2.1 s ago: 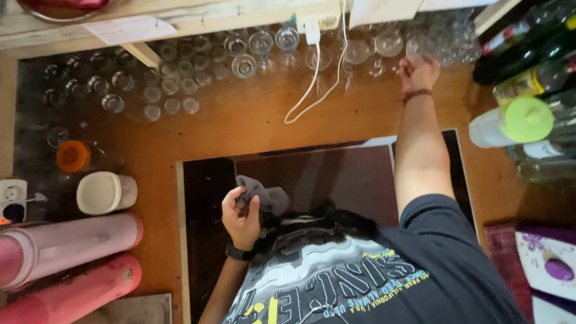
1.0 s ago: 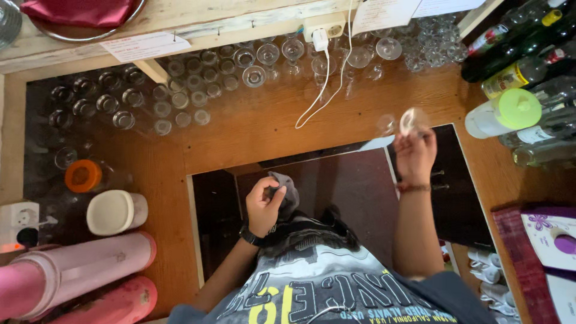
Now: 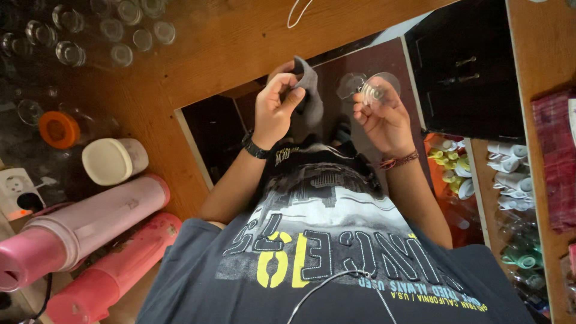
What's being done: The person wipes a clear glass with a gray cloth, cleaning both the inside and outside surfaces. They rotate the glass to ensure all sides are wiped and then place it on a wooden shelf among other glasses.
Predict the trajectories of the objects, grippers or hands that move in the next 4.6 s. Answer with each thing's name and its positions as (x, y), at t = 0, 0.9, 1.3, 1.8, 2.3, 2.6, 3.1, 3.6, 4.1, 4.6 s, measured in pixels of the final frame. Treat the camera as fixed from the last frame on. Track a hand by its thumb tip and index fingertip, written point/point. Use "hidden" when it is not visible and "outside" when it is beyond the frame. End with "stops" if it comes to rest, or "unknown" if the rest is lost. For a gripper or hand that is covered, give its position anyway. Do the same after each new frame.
clear stemmed glass: (367, 89) (347, 98) (346, 106) hidden hidden hidden hidden hidden hidden hidden
gray cloth: (309, 93) (298, 80) (309, 79) (346, 106) (349, 109) (350, 110) (343, 113) (340, 110) (339, 106) (343, 105)
left hand: (303, 89)/(300, 83) (284, 78)/(279, 74) (298, 86)/(293, 79) (356, 139)/(353, 130) (330, 122)/(349, 117) (328, 118)/(339, 109) (331, 122)/(324, 94) (333, 117)/(319, 93) (331, 112)/(330, 114) (325, 128)/(342, 110)
right hand: (376, 105)/(375, 80) (343, 107)/(342, 89) (339, 109)/(339, 102) (332, 117)/(333, 104) (334, 128)/(338, 106) (332, 126)/(333, 105) (326, 129)/(326, 116) (326, 126)/(324, 112) (325, 127)/(323, 118) (330, 123)/(326, 118)

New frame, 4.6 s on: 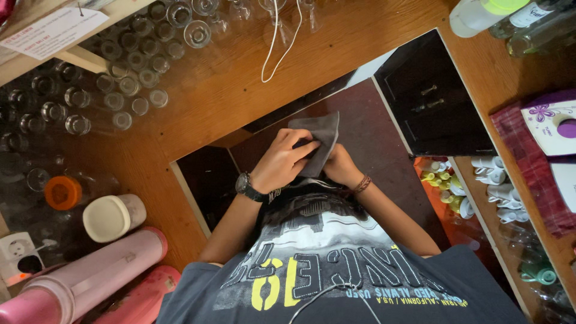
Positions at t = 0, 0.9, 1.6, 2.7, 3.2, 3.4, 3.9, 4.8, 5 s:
clear stemmed glass: hidden (329, 135) hidden hidden hidden (339, 142) hidden hidden hidden
gray cloth: (318, 141) (318, 158) (315, 152) (314, 157) (316, 153) (314, 158) (314, 153) (322, 143) (322, 142)
left hand: (306, 162)/(317, 145) (314, 163)/(309, 144) (310, 144)/(303, 140) (307, 145)/(302, 138) (314, 156)/(304, 139) (308, 151)/(303, 144) (307, 147)/(301, 140) (318, 153)/(302, 132) (317, 152)/(304, 132)
right hand: (313, 159)/(309, 155) (310, 171)/(305, 153) (311, 162)/(308, 147) (318, 159)/(313, 157) (314, 164)/(311, 152) (315, 164)/(309, 155) (322, 159)/(316, 156) (318, 153)/(318, 138) (320, 151)/(323, 143)

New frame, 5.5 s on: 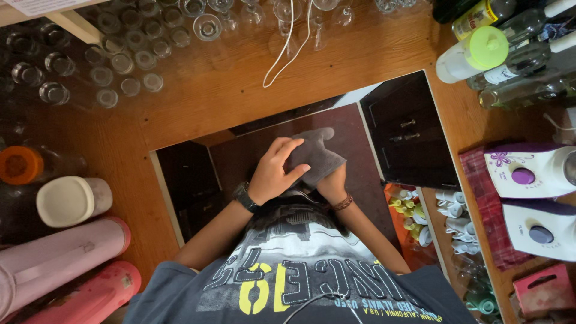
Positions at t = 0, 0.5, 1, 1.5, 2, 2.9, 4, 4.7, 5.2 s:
left hand: (309, 167)/(301, 139) (304, 162)/(300, 149) (306, 166)/(298, 152) (304, 164)/(297, 151) (307, 168)/(297, 151) (310, 171)/(297, 142) (318, 170)/(300, 144) (317, 165)/(306, 139) (303, 159)/(304, 141)
right hand: (308, 163)/(312, 154) (303, 166)/(308, 153) (302, 168)/(306, 152) (301, 169)/(302, 162) (301, 169)/(300, 159) (304, 170)/(303, 168) (301, 166)/(301, 151) stops

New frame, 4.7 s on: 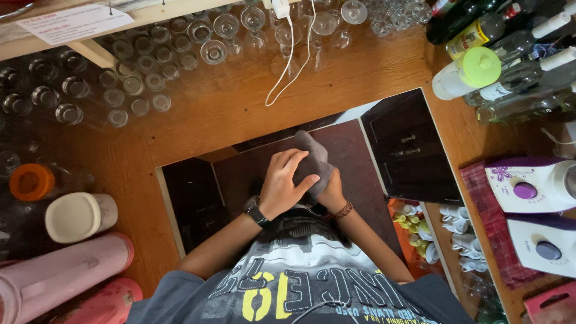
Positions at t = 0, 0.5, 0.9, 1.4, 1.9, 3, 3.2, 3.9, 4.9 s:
gray cloth: (314, 164) (312, 170) (310, 179) (308, 178) (309, 178) (307, 178) (309, 180) (310, 172) (311, 175)
left hand: (316, 178)/(306, 153) (303, 172)/(304, 155) (304, 183)/(298, 168) (304, 172)/(296, 168) (304, 177)/(295, 171) (302, 169)/(289, 170) (309, 179)/(293, 171) (308, 174)/(296, 161) (313, 179)/(304, 157)
right hand: (305, 177)/(304, 167) (307, 177)/(304, 168) (301, 183)/(298, 170) (305, 188)/(304, 182) (304, 189)/(302, 177) (304, 185)/(301, 179) (299, 191)/(300, 176) (302, 186)/(302, 171) (303, 184)/(302, 169)

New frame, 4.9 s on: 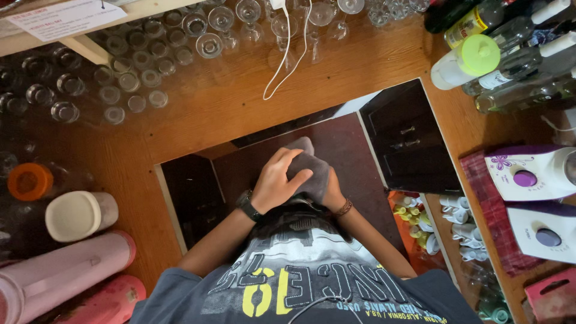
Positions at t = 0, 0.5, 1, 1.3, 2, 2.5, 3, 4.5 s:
gray cloth: (309, 169) (308, 173) (306, 176) (303, 176) (307, 173) (307, 173) (306, 171) (306, 156)
left hand: (311, 174)/(301, 151) (300, 172)/(300, 154) (300, 166)/(298, 158) (296, 160)/(292, 161) (301, 162)/(296, 163) (301, 161)/(300, 162) (305, 168)/(301, 161) (301, 174)/(308, 161)
right hand: (301, 179)/(301, 164) (304, 180)/(301, 167) (302, 184)/(302, 181) (298, 187)/(301, 186) (305, 179)/(305, 168) (300, 178)/(302, 164) (301, 178)/(304, 163) (316, 166)/(314, 163)

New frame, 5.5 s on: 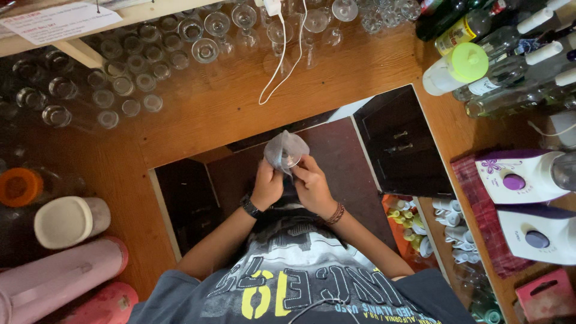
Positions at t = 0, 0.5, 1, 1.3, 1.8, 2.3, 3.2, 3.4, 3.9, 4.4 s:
clear stemmed glass: (289, 157) (287, 158) (302, 172) (305, 175) (310, 172) (313, 171) (317, 168) (316, 169) (311, 173) (311, 173)
gray cloth: (282, 153) (284, 170) (288, 169) (291, 174) (295, 175) stops
left hand: (280, 165)/(286, 153) (278, 171)/(282, 163) (291, 182)/(299, 168) (293, 188)/(300, 177) (294, 183)/(297, 175) (296, 186)/(299, 177) (294, 180)/(301, 171) (299, 183)/(305, 170) stops
right hand: (296, 175)/(289, 165) (308, 171)/(303, 168) (300, 187)/(303, 147) (290, 192)/(297, 146) (299, 181)/(311, 145) (305, 178)/(319, 140) (309, 180)/(321, 141) (308, 178)/(318, 144) (301, 179)/(308, 150) (300, 181)/(307, 153)

